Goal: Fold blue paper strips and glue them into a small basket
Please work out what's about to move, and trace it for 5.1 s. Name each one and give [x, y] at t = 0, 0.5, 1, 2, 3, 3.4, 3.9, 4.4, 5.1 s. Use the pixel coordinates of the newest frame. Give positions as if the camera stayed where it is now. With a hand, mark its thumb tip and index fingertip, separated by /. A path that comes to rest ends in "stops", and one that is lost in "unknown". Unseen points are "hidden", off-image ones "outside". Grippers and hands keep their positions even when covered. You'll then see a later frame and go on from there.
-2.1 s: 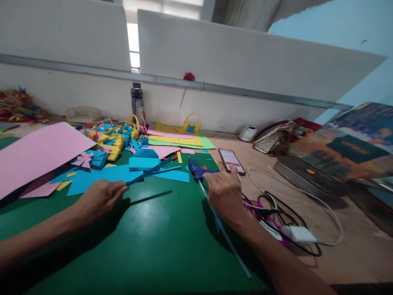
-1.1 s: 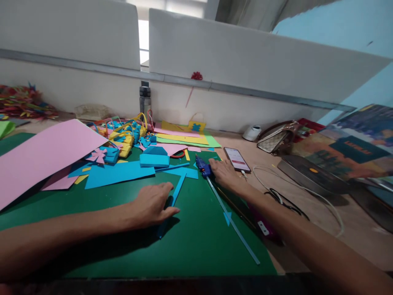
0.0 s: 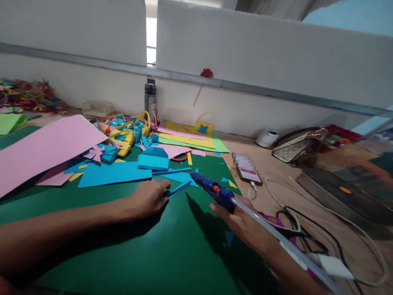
blue hot glue gun: [216, 192] [211, 200] [204, 198] [208, 190] [205, 194] [196, 201] [191, 204] [204, 193] [209, 188]
folded blue paper strip: [171, 193] [165, 194] [156, 206] [155, 204] [153, 205] [155, 205] [155, 204] [156, 203] [159, 203]
left hand: [164, 197]/[167, 189] [162, 194]/[166, 195] [159, 196]/[168, 196] [158, 199]/[167, 200] [158, 198]/[171, 197] [158, 198]/[169, 199] [159, 200]/[170, 198] [158, 199]/[169, 199] [158, 199]/[174, 197]
right hand: [211, 199]/[217, 206] [207, 209]/[207, 210] [200, 208]/[209, 215] [204, 198]/[208, 201] [200, 202]/[209, 210] [191, 210]/[205, 222] [189, 214]/[197, 218] [200, 200]/[208, 208] [206, 194]/[213, 203]

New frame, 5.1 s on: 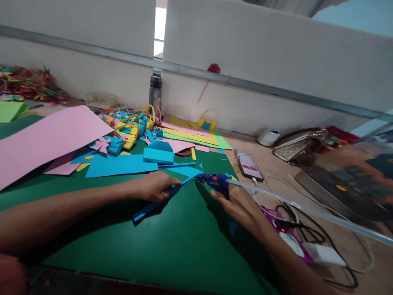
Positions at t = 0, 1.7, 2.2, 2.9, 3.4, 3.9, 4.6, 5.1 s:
blue hot glue gun: [216, 182] [203, 186] [207, 180] [235, 175] [225, 180] stops
folded blue paper strip: [167, 195] [180, 206] [174, 220] [178, 215] [179, 215] [178, 215] [175, 218] [178, 194]
left hand: [166, 191]/[181, 190] [187, 217]/[181, 205] [188, 204]/[190, 199] [190, 212]/[200, 198] [189, 211]/[203, 195] [190, 211]/[203, 194] [188, 213]/[186, 212] [179, 192]/[184, 184]
right hand: [212, 188]/[219, 197] [198, 191]/[200, 170] [199, 186]/[201, 167] [219, 179]/[214, 178] [212, 184]/[214, 166] [214, 185]/[223, 163] [214, 182]/[221, 164] [215, 183]/[212, 179]

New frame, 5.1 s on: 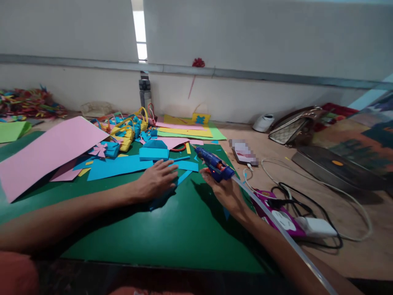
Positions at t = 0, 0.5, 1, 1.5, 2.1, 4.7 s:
blue hot glue gun: [215, 164] [215, 168] [217, 168] [217, 170] [216, 172] [196, 181]
folded blue paper strip: [173, 186] [163, 174] [161, 175] [157, 175] [155, 185] [174, 174]
left hand: [174, 184]/[179, 176] [169, 173]/[170, 166] [164, 170]/[157, 175] [152, 178]/[153, 181] [144, 183]/[145, 190] [163, 181]/[170, 180]
right hand: [204, 171]/[203, 168] [202, 171]/[202, 173] [204, 173]/[204, 170] [204, 173]/[208, 157] [204, 175]/[205, 159] [191, 192]/[201, 199]

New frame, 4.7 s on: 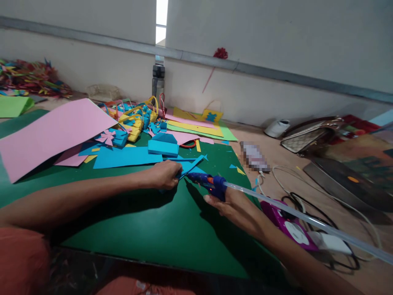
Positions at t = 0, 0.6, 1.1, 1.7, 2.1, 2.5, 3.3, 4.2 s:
blue hot glue gun: [210, 184] [207, 177] [208, 176] [205, 179] [199, 184] [191, 192] [193, 192] [203, 181]
left hand: [173, 178]/[179, 177] [174, 178]/[180, 177] [181, 161]/[188, 164] [178, 163]/[193, 166] stops
right hand: [204, 194]/[213, 202] [201, 188]/[213, 193] [202, 188]/[213, 191] [200, 190]/[209, 193] [194, 198]/[204, 198] [187, 206]/[192, 204] [189, 205]/[196, 205] [197, 192]/[215, 202]

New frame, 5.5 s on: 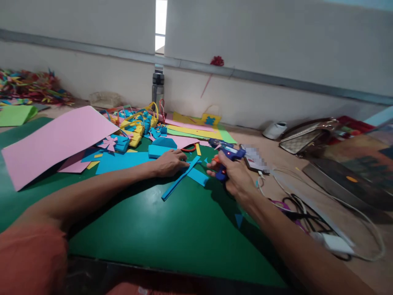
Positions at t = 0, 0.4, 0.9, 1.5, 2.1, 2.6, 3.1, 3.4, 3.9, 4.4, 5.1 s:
blue hot glue gun: [227, 153] [205, 158] [201, 160] [201, 160] [201, 159] [201, 159] [199, 160] [203, 159] [211, 163] stops
folded blue paper strip: [181, 177] [173, 187] [172, 186] [172, 188] [174, 184] [175, 186] [166, 193] [167, 192] [188, 198] [190, 201] [195, 195]
left hand: [183, 166]/[188, 167] [184, 173]/[183, 173] [167, 174]/[183, 177] [162, 184]/[177, 189] [148, 203]/[161, 207] [159, 188]/[169, 189] [159, 188]/[180, 190] [161, 194]/[180, 191] [188, 203]/[199, 188] [181, 211]/[198, 203] [185, 222]/[196, 217]
right hand: [215, 149]/[216, 157] [197, 153]/[196, 160] [193, 156]/[191, 159] [191, 156]/[189, 160] [191, 156]/[189, 160] [190, 156]/[189, 161] [189, 157]/[188, 162] [194, 155]/[191, 161] [202, 155]/[200, 164] [198, 159]/[198, 166] [198, 158]/[197, 166]

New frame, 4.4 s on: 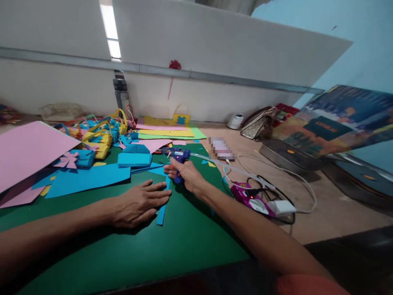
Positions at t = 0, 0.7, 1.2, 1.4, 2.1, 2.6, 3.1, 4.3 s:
blue hot glue gun: [179, 159] [179, 157] [197, 146] [207, 145] [221, 147] [202, 157] [199, 160] [192, 165]
folded blue paper strip: [165, 199] [165, 192] [167, 189] [172, 187] [197, 152] [197, 148] stops
folded blue paper strip: [148, 169] [148, 169] [148, 169] [148, 169] [154, 165] [158, 162] [160, 166] [156, 194]
left hand: [157, 211]/[174, 200] [158, 221]/[171, 214] [165, 222]/[171, 200] [169, 229]/[178, 194] [188, 163]/[194, 159] [151, 166]/[148, 170] [147, 172]/[149, 173] [159, 194]/[163, 190]
right hand: [168, 156]/[169, 164] [168, 155]/[168, 164] [185, 141]/[184, 146] [192, 142]/[192, 143] [206, 148]/[202, 149] [191, 158]/[187, 161] [188, 162]/[186, 160] [180, 170]/[179, 170]

